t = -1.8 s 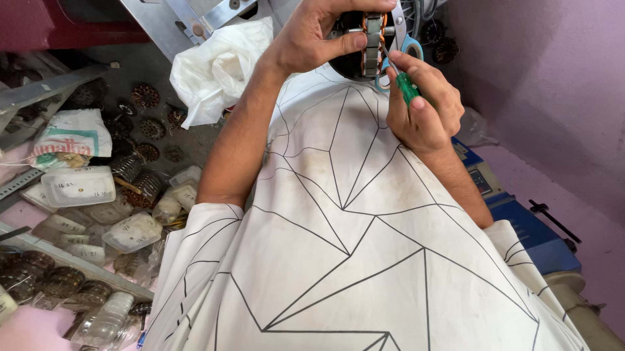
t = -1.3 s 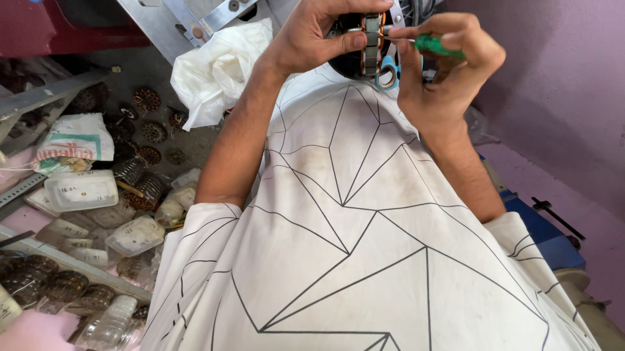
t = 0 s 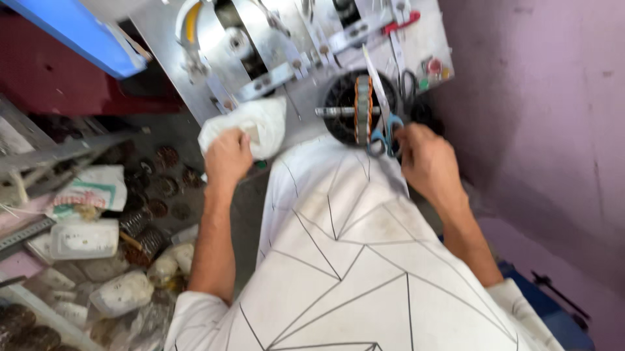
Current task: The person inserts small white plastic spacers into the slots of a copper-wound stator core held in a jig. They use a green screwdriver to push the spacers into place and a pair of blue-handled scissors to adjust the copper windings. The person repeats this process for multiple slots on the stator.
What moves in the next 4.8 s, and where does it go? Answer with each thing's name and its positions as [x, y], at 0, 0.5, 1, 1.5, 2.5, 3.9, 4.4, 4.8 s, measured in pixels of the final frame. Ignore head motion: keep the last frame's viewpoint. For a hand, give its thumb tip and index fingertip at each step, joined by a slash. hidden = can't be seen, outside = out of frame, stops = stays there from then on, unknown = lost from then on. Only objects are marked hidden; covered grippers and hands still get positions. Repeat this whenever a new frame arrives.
green screwdriver: hidden hidden hidden [404, 124] [375, 146] [388, 131] [381, 139] [383, 135]
blue-handled scissors: [385, 112] [401, 203] [395, 114] [385, 104] [345, 119] [365, 84] stops
small white plastic spacer: hidden hidden hidden hidden [296, 35] [353, 117] [350, 118] [355, 118]
left hand: [250, 139]/[246, 142] [283, 212]/[284, 212] [254, 139]/[254, 125] [233, 120]/[230, 119] [292, 42]/[289, 25] [349, 117]/[347, 112] [345, 117]/[346, 111] [350, 118]/[350, 112]
right hand: [404, 146]/[401, 137] [386, 197]/[400, 184] [392, 145]/[404, 136] [394, 132]/[396, 120] [344, 158]/[348, 146] [356, 123]/[362, 115] stops

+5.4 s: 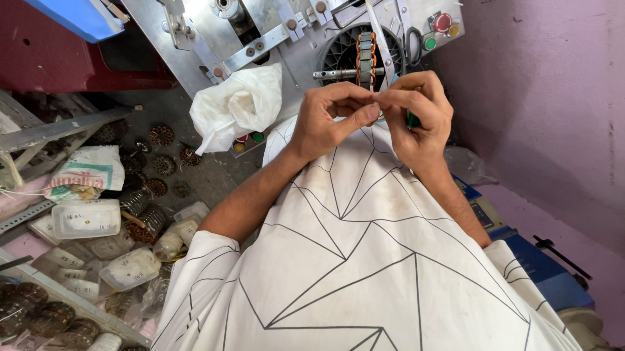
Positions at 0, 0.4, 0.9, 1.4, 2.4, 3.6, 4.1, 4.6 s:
copper-wound stator core: [366, 64] [366, 64] [366, 64] [366, 64] [371, 90] [366, 91] [365, 94] [363, 82]
green screwdriver: [412, 119] [405, 121] [402, 122] [410, 108] [407, 108] [406, 79] [410, 71] [410, 72]
small white plastic spacer: [377, 102] [375, 103] [373, 103] [378, 101] [384, 86] [377, 78] hidden hidden
left hand: [372, 111]/[375, 102] [367, 105]/[370, 99] [367, 106]/[371, 99] [371, 106]/[373, 97] [366, 90]/[380, 65] [365, 84]/[375, 68] [363, 97]/[375, 67] [365, 118]/[371, 53]
right hand: [382, 100]/[384, 96] [378, 105]/[383, 101] [378, 107]/[380, 100] [376, 107]/[384, 95] [387, 93]/[391, 88] [378, 89]/[382, 83] [379, 87]/[387, 81] [384, 83]/[402, 55]

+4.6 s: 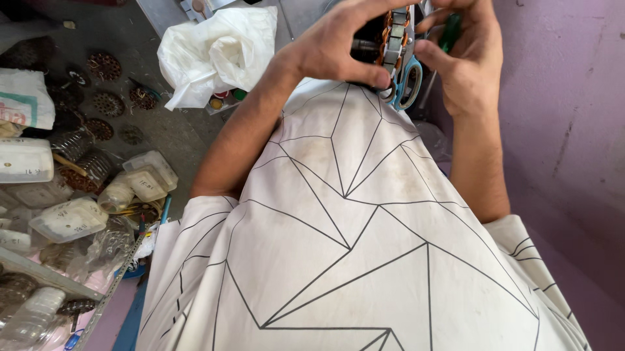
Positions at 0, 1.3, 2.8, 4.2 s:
green screwdriver: [449, 35] [456, 90] [507, 62] [444, 119]
blue-handled scissors: [409, 63] [409, 63] [409, 63] [421, 83]
left hand: [385, 85]/[410, 4] [399, 46]/[419, 18] [392, 30]/[403, 2] [293, 12]/outside
right hand: [415, 44]/[444, 12] [430, 71]/[476, 99] [472, 44]/[536, 42] [404, 134]/[408, 107]

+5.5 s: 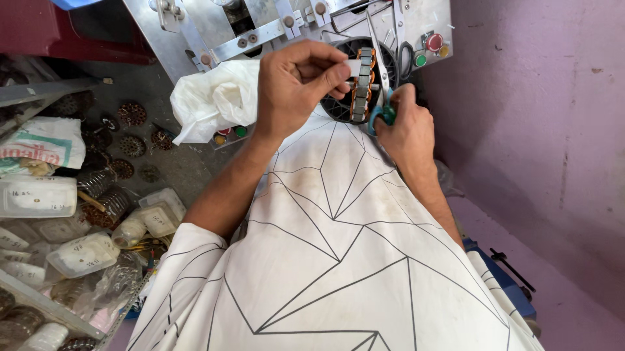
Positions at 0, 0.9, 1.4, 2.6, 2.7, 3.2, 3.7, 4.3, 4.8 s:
copper-wound stator core: [362, 85] [362, 85] [362, 85] [362, 85] [362, 85] [362, 85] [378, 98] stops
green screwdriver: [388, 115] [404, 129] [404, 130] [412, 132] [412, 131] [421, 120] [415, 120] [402, 114] [397, 108]
small white plastic spacer: [353, 67] [373, 107] [375, 107] [380, 110] [380, 111] [385, 109] [391, 95] [389, 95] [387, 97]
left hand: [346, 68]/[345, 60] [368, 104]/[369, 100] [372, 103]/[374, 100] [377, 110]/[380, 104] [377, 110]/[379, 104] [378, 115]/[381, 104] [370, 95]/[391, 69] [378, 89]/[393, 66] [379, 92]/[393, 62]
right hand: [373, 114]/[395, 99] [376, 110]/[381, 105] [380, 108]/[384, 107] [385, 113]/[388, 107] [384, 113]/[387, 107] [384, 110]/[391, 100] [394, 101]/[400, 97] [394, 109]/[394, 99] [392, 110]/[392, 98]

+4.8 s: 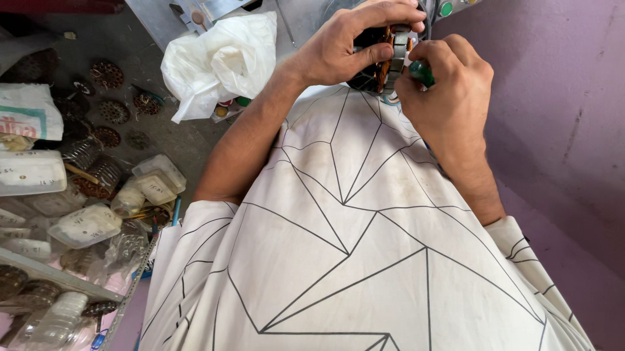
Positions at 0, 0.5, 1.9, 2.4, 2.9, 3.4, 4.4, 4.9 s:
green screwdriver: [420, 72] [447, 45] [459, 56] [459, 89] [481, 96] [441, 107] [488, 72] [478, 29]
left hand: [399, 52]/[418, 11] [392, 52]/[413, 8] [392, 81]/[420, 2] [384, 49]/[408, 13] [394, 57]/[416, 25] [391, 55]/[411, 25] [395, 60]/[415, 29] [394, 54]/[412, 3]
right hand: [414, 74]/[415, 60] [403, 60]/[412, 49] [478, 47]/[494, 39] [431, 72]/[492, 98] [449, 73]/[513, 98] [418, 86]/[460, 117] [455, 56]/[517, 65] [449, 32]/[520, 9]

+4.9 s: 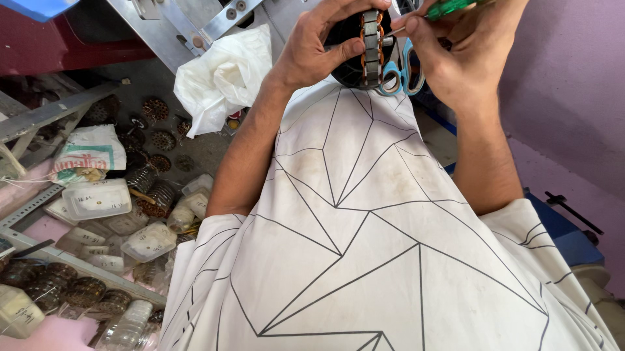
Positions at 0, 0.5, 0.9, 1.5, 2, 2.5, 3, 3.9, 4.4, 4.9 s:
green screwdriver: [441, 10] [435, 1] [479, 43] [410, 79] [436, 84] [420, 94] [409, 106] [364, 109] [369, 108] [422, 68]
blue-handled scissors: [400, 54] [400, 54] [400, 54] [393, 33] [405, 44] [395, 53] [379, 62] [318, 73] [322, 71] [401, 21]
small white plastic spacer: hidden hidden hidden hidden hidden hidden [192, 52] outside outside [284, 19]
left hand: [365, 49]/outside [370, 50]/outside [301, 32]/[293, 23] [238, 77]/[237, 72] [204, 71]/[201, 75] [231, 78]/[219, 80] [196, 51]/[189, 42] [216, 1]/outside [220, 2]/outside [273, 22]/[275, 9]
right hand: [417, 18]/outside [412, 14]/outside [449, 26]/[469, 4] [387, 85]/[409, 66] [417, 86]/[417, 67] [388, 107]/[397, 77] [376, 128]/[371, 91] [330, 122]/[330, 103] [334, 122]/[334, 103] [395, 63]/[428, 47]

